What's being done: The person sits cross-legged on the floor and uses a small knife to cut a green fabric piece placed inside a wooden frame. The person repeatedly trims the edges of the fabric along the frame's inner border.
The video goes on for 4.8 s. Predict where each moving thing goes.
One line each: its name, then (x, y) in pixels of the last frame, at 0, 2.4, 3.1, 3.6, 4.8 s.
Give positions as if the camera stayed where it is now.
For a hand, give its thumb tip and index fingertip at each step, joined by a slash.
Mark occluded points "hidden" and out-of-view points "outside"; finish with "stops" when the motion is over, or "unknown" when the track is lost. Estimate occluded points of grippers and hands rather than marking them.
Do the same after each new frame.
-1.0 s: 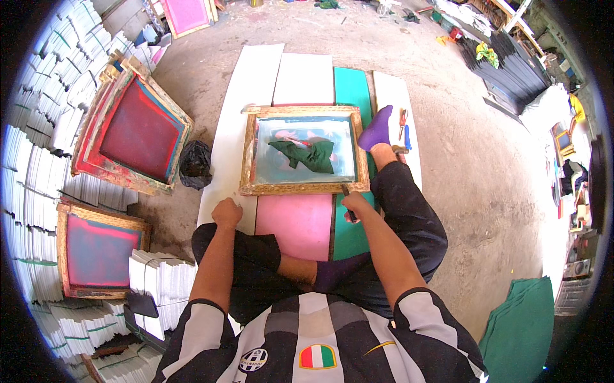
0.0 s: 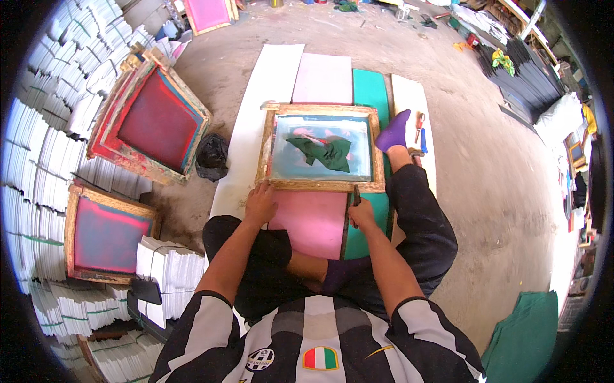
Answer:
small dark metal hand tool: (357, 204) (368, 201) (366, 201) (305, 216) (355, 211)
left hand: (276, 202)/(276, 185) (265, 201)/(254, 201) (270, 200)/(261, 200) (287, 207)/(289, 200) (256, 201)/(244, 200)
right hand: (351, 208)/(352, 208) (365, 203)/(366, 206) (363, 204)/(363, 203) (303, 221)/(303, 220) (348, 210)/(348, 211)

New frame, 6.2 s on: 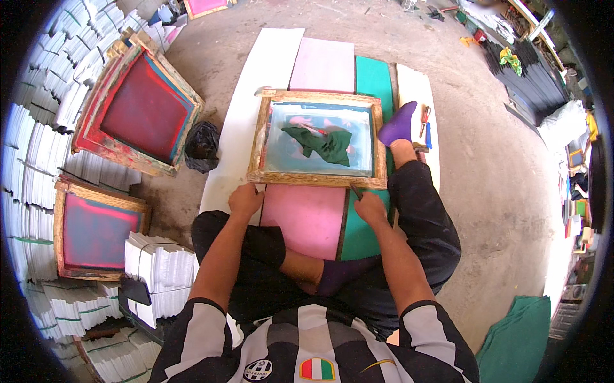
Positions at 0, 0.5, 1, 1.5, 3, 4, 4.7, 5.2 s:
small dark metal hand tool: (362, 200) (342, 207) (303, 213) (298, 220) (357, 197) (317, 212) (282, 218) (326, 209)
left hand: (263, 195)/(255, 195) (277, 200)/(275, 195) (284, 202)/(283, 199) (279, 202)/(278, 200) (261, 197)/(250, 196) (283, 201)/(285, 190) (255, 196)/(251, 195) (241, 196)/(233, 193)
right hand: (358, 202)/(363, 200) (334, 212)/(339, 215) (296, 220)/(303, 223) (293, 225)/(289, 221) (355, 204)/(358, 200) (311, 221)/(312, 216) (275, 221)/(274, 217) (320, 211)/(322, 208)

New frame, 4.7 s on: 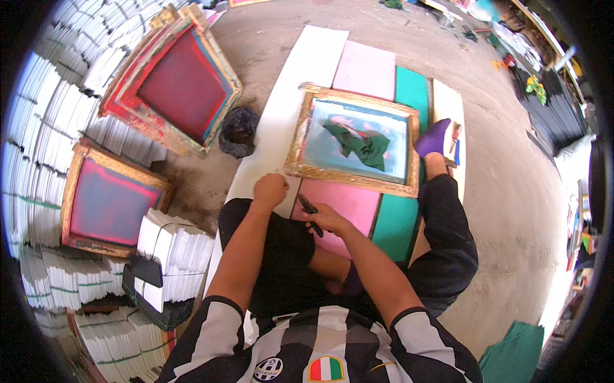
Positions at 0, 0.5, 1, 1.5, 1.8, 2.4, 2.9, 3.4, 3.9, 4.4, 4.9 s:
small dark metal hand tool: (311, 214) (354, 211) (384, 206) (388, 204) (388, 202) (378, 205) (331, 210) (330, 215) (385, 208) (390, 204) (391, 203)
left hand: (287, 189)/(282, 188) (272, 187)/(263, 183) (300, 191)/(299, 178) (300, 189)/(299, 179) (302, 189)/(300, 179) (306, 191)/(304, 183) (317, 198)/(319, 189) (289, 191)/(285, 189) (280, 191)/(267, 184) (287, 189)/(273, 186) (292, 188)/(280, 187)
right hand: (304, 216)/(302, 212) (349, 212)/(350, 209) (378, 203)/(382, 207) (384, 205)/(386, 208) (388, 207)/(387, 209) (371, 204)/(371, 207) (325, 214)/(326, 214) (327, 217)/(325, 209) (379, 204)/(379, 204) (383, 202)/(387, 201) (387, 205)/(388, 207)

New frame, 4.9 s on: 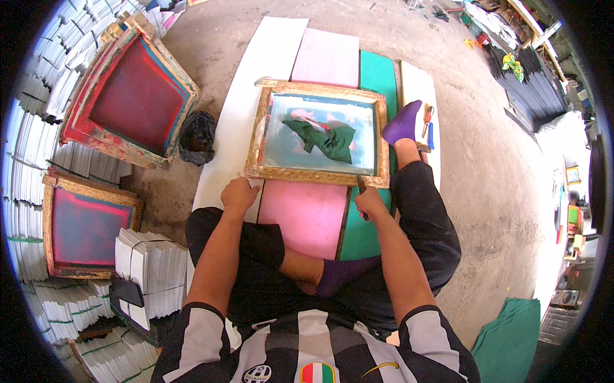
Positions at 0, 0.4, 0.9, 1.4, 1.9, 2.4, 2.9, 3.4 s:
small dark metal hand tool: (364, 195) (359, 196) (312, 212) (291, 216) (336, 204) (344, 198) (348, 197) (343, 201)
left hand: (257, 190)/(245, 190) (259, 187)/(248, 189) (283, 197)/(284, 189) (276, 200)/(276, 198) (244, 190)/(234, 188) (265, 190)/(256, 183) stops
right hand: (359, 198)/(360, 199) (354, 198)/(353, 199) (306, 219)/(306, 216) (284, 220)/(282, 214) (329, 205)/(330, 202) (338, 200)/(340, 198) (343, 203)/(343, 201) (335, 206)/(336, 202)

